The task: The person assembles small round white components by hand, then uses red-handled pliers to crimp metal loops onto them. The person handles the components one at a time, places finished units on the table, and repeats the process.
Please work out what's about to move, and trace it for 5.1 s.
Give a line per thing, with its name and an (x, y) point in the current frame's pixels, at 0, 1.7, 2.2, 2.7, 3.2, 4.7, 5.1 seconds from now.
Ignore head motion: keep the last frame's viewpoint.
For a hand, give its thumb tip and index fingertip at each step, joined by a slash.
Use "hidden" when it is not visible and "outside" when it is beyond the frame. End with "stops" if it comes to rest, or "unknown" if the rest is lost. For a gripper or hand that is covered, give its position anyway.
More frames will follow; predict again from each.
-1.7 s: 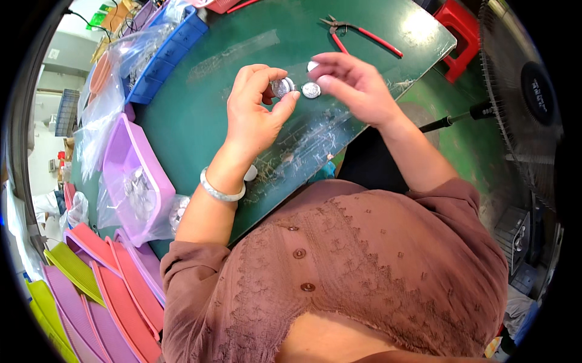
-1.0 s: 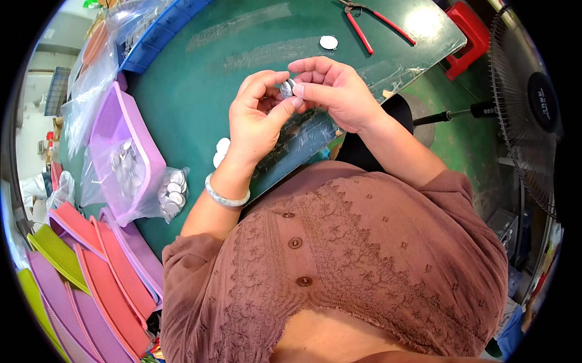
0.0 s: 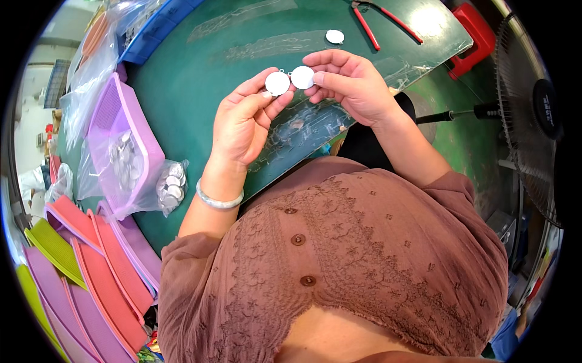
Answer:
round silver pendant: (277, 83) (272, 90) (272, 91) (271, 93) (259, 90) (249, 94) (235, 93)
round silver pendant: (303, 77) hidden (301, 84) (302, 85) (304, 98) (300, 100) (300, 100)
red-handled pliers: (375, 15) (375, 15) (375, 15) (375, 15) (375, 15) (371, 14) (360, 15)
left hand: (267, 90)/(277, 71) (272, 93)/(271, 75) (271, 95)/(268, 76) (271, 96)/(268, 80) (248, 86)/(273, 77) (246, 92)/(255, 87) (237, 94)/(240, 86)

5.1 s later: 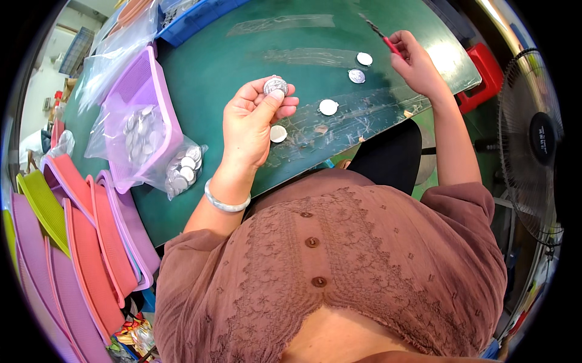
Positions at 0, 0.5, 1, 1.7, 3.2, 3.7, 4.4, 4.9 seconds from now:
round silver pendant: (276, 88) (259, 92) (255, 97) (255, 98) (244, 88) (238, 85) (239, 87) (246, 89)
red-handled pliers: (389, 44) (323, 87) (311, 92) (303, 106) (298, 103) (304, 100) (302, 93) (306, 96)
left hand: (277, 89)/(280, 83) (262, 91)/(265, 89) (260, 98)/(260, 93) (257, 98)/(257, 95) (243, 89)/(243, 87) (240, 84)/(240, 81) (243, 88)/(244, 83) (248, 95)/(246, 86)
right hand: (391, 59)/(391, 44) (361, 98)/(346, 79) (349, 95)/(340, 87) (340, 126)/(337, 116) (333, 130)/(318, 120) (329, 124)/(321, 108) (334, 108)/(328, 99) (342, 111)/(336, 99)

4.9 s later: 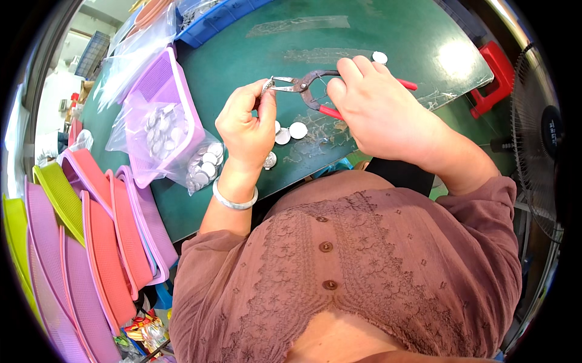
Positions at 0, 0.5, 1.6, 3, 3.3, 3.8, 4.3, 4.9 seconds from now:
round silver pendant: (267, 86) (266, 87) (264, 79) (258, 76) (257, 76) (266, 77) (261, 78) (268, 86)
red-handled pliers: (326, 91) (320, 100) (316, 97) (320, 90) (322, 82) (324, 81) (318, 99) (333, 103)
left hand: (270, 92)/(268, 84) (269, 90)/(268, 85) (264, 82)/(265, 78) (259, 78)/(259, 72) (261, 81)/(260, 76) (263, 85)/(267, 77) (262, 83)/(263, 76) (263, 88)/(273, 71)
right hand: (360, 107)/(354, 96) (352, 128)/(342, 114) (356, 140)/(339, 129) (351, 114)/(341, 96) (353, 101)/(347, 88) (361, 102)/(353, 89) (354, 134)/(333, 120) (360, 124)/(341, 108)

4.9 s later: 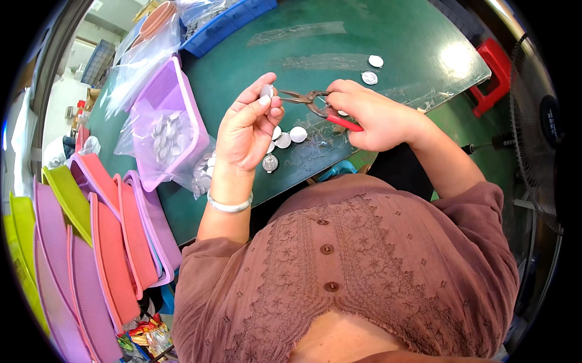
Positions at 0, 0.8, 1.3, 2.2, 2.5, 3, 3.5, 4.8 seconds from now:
round silver pendant: (266, 93) (270, 99) (279, 99) (273, 100) (270, 98) stops
red-handled pliers: (329, 106) (327, 103) (328, 101) (325, 108) (316, 117) (313, 117) (314, 118) (316, 109)
left hand: (261, 95)/(271, 78) (276, 98)/(277, 90) (283, 102)/(281, 94) (276, 104)/(274, 96) (272, 100)/(272, 94) stops
right hand: (356, 126)/(337, 111) (355, 126)/(350, 109) (354, 118)/(353, 109) (355, 130)/(345, 116) (349, 154)/(336, 144) (347, 155)/(336, 143) (343, 149)/(333, 139) (345, 132)/(335, 116)

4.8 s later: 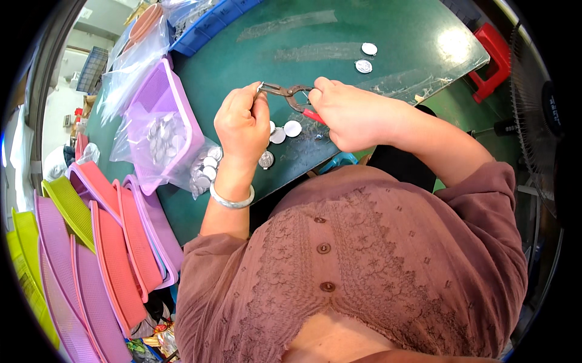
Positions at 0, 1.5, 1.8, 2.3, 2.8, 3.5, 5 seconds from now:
round silver pendant: (259, 90) (240, 83) (248, 84) (252, 86) (257, 87) (258, 87) (246, 88)
red-handled pliers: (309, 101) (314, 112) (318, 100) (314, 83) (315, 83) (314, 87) (328, 82)
left hand: (260, 93)/(260, 87) (248, 84)/(245, 78) (254, 83)/(254, 77) (257, 86)/(257, 79) (262, 89)/(261, 80) (260, 91)/(260, 82) (251, 88)/(252, 80)
right hand: (341, 123)/(329, 108) (350, 138)/(337, 123) (350, 125)/(340, 107) (344, 99)/(339, 85) (346, 96)/(341, 89) (346, 100)/(345, 92) (352, 104)/(351, 89)

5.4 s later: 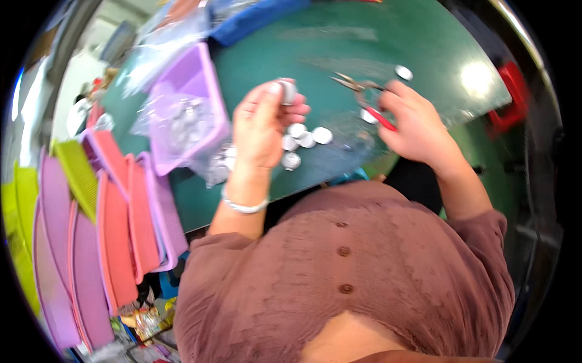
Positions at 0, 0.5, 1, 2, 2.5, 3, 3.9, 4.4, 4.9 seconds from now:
round silver pendant: (285, 92) (293, 93) (282, 91) (282, 97) (282, 100) (280, 100) (280, 98) (275, 99) (273, 100)
red-handled pliers: (373, 98) (397, 86) (399, 81) stops
left hand: (273, 87)/(289, 84) (284, 92)/(296, 85) (274, 91)/(280, 76) (266, 104)/(278, 80) (272, 103)/(281, 82) (273, 106)/(279, 83) (273, 100)/(280, 89) (256, 97)/(283, 94) (256, 99)/(282, 93)
right hand: (387, 124)/(388, 111) (403, 105)/(406, 95) (402, 100)/(406, 90) stops

